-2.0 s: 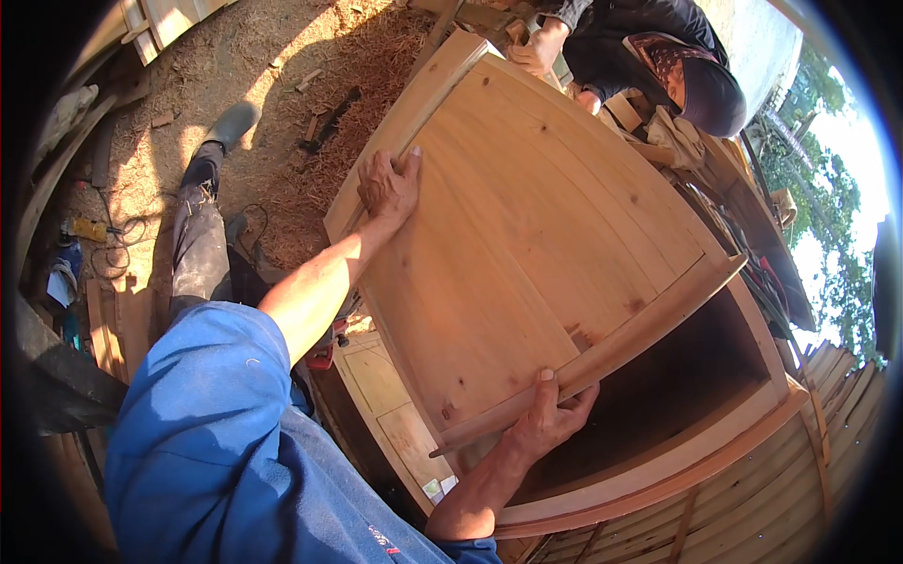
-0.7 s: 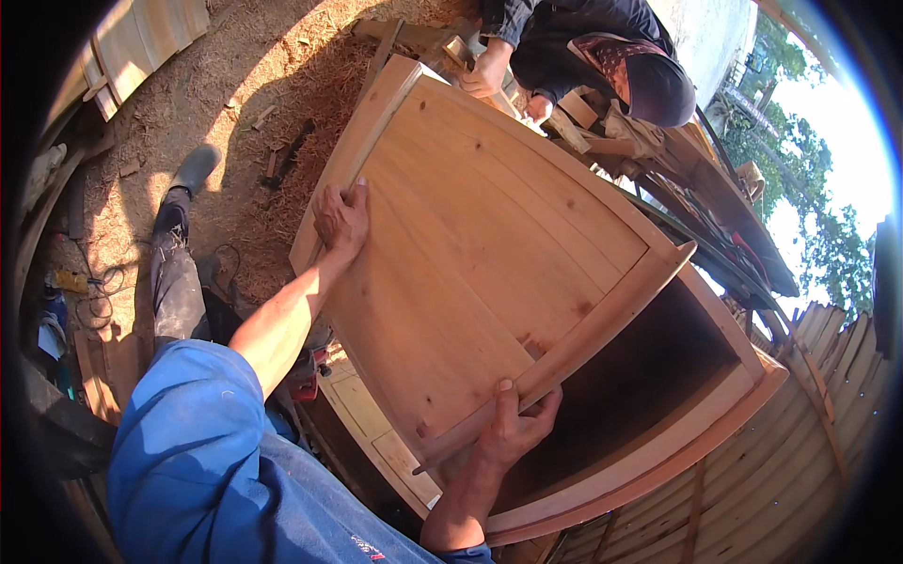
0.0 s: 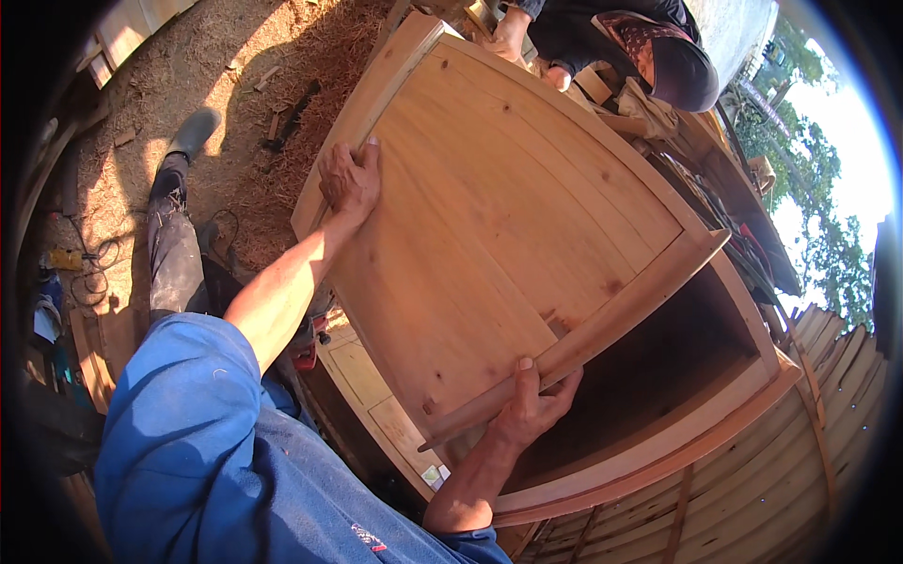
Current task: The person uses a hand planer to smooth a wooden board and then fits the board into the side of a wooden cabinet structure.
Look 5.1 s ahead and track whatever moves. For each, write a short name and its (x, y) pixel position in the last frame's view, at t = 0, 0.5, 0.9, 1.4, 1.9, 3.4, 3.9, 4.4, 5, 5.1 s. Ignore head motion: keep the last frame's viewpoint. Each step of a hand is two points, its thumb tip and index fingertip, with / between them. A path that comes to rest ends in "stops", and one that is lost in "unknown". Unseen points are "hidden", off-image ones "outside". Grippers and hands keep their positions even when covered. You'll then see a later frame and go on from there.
wide wooden board: (497, 228) (476, 225) (478, 219) (481, 225) (476, 236) (479, 209) (487, 220) (475, 219) (488, 229) (493, 227)
right hand: (527, 362)/(562, 344) (656, 252)/(663, 253) (655, 246)/(669, 243) (657, 245)/(666, 237) (657, 239)/(666, 236) (663, 258)/(668, 253) (671, 242)/(678, 245) (670, 248)/(677, 249) (697, 248)/(683, 243) (705, 262)/(695, 247)

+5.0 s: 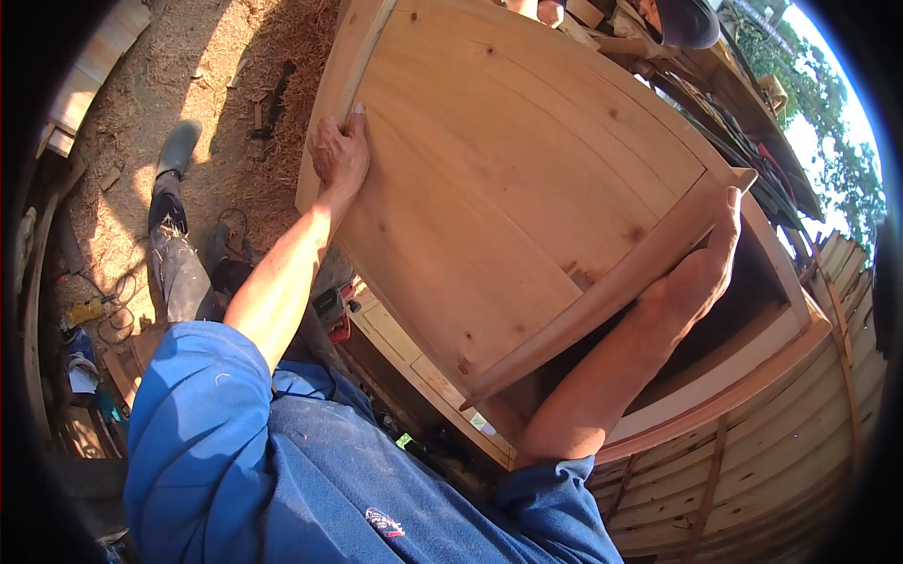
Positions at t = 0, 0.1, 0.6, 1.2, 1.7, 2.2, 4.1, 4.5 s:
wide wooden board: (497, 180) (502, 178) (502, 175) (505, 195) (503, 201) (506, 209) (453, 138) (376, 148)
left hand: (363, 108)/(343, 130) (362, 109)/(343, 133) (363, 109)/(345, 132) (366, 102)/(344, 123) (367, 104)/(348, 126) (361, 104)/(338, 116) (309, 96)/(326, 97) (251, 86)/(280, 81)
right hand: (725, 189)/(708, 179) (734, 203)/(720, 183) (686, 206)/(700, 186) (684, 190)/(688, 182) (525, 332)/(589, 298) (500, 362)/(561, 330) (493, 356)/(555, 328) (444, 365)/(539, 349)

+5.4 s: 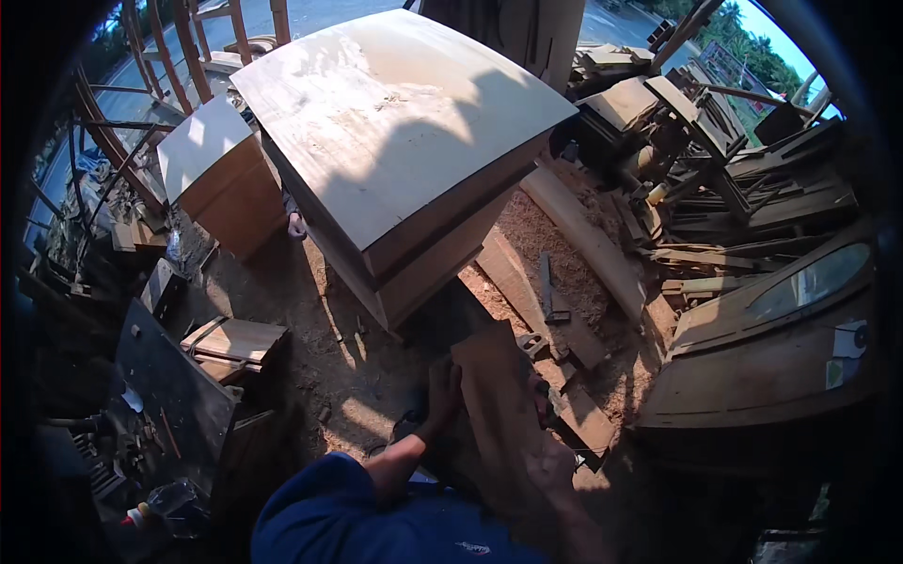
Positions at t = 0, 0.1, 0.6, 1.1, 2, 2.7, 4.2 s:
wide wooden board: (497, 406) (496, 376) (495, 358) (498, 360) (495, 363) (493, 355) (489, 345)
red electric hand planer: (540, 398) (540, 398) (540, 398) (522, 397) (551, 471) (546, 450) (535, 386)
left hand: (447, 369)/(444, 357) (482, 322)/(458, 292) (496, 286)/(483, 265) (496, 277)/(486, 257) (498, 274)/(489, 261) (488, 269)/(480, 259) (470, 259)/(479, 274)
right hand: (514, 448)/(523, 431) (513, 413)/(523, 404) (498, 385)/(507, 367) (517, 402)/(521, 404) (579, 501)/(582, 479) (572, 477)/(580, 454) (562, 395)/(571, 379)

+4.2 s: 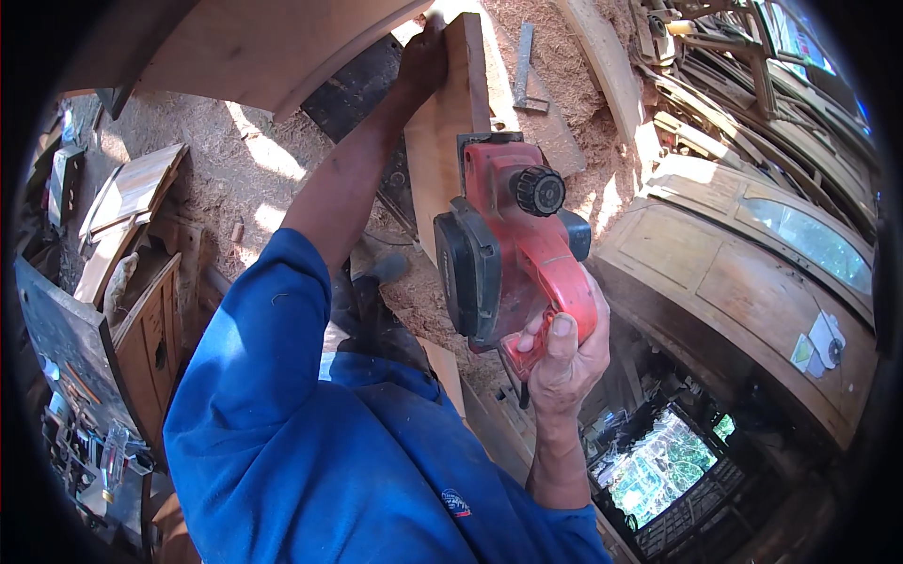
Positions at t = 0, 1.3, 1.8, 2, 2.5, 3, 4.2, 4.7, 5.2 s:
wide wooden board: (444, 148) (433, 196) (448, 202) (448, 202) (451, 196) (446, 187) (428, 201) (422, 193) (412, 224)
red electric hand planer: (511, 254) (513, 142) (515, 92) (515, 78) (516, 45) outside (480, 206) (484, 208) (482, 218)
left hand: (432, 16)/(446, 42) (438, 22)/(451, 47) (439, 29)/(451, 54) (450, 37)/(453, 48) (456, 51)/(455, 38) (443, 47)/(443, 65) (372, 30)/(387, 61) (402, 49)/(415, 71) (371, 104)/(362, 73)
right hand: (562, 311)/(578, 268) (585, 138)/(586, 133) (595, 61)/(586, 77) (596, 43)/(584, 58) (595, 5)/(582, 23) outside (473, 216)/(479, 216) (471, 234)/(494, 219) (427, 315)/(446, 300)

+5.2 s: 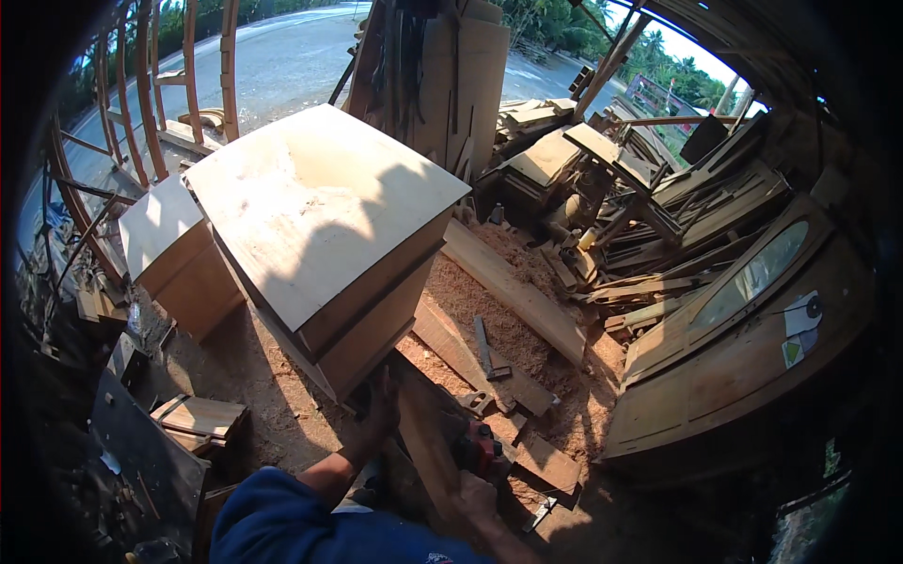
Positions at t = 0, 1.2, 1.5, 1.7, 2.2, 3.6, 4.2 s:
wide wooden board: (427, 444) (273, 337) (272, 330) (272, 328) (275, 322) (282, 322) (288, 314)
left hand: (395, 387)/(388, 372) (287, 367)/(307, 373) (292, 358)/(307, 362) (297, 353)/(313, 357) (297, 353)/(312, 356) (290, 351)/(306, 361) (286, 339)/(303, 353)
right hand: (444, 486)/(456, 481) (268, 369)/(276, 367) (282, 370)/(283, 357) (271, 342)/(274, 316) (259, 339)/(257, 319) (278, 320)/(260, 297) (281, 310)/(288, 271)

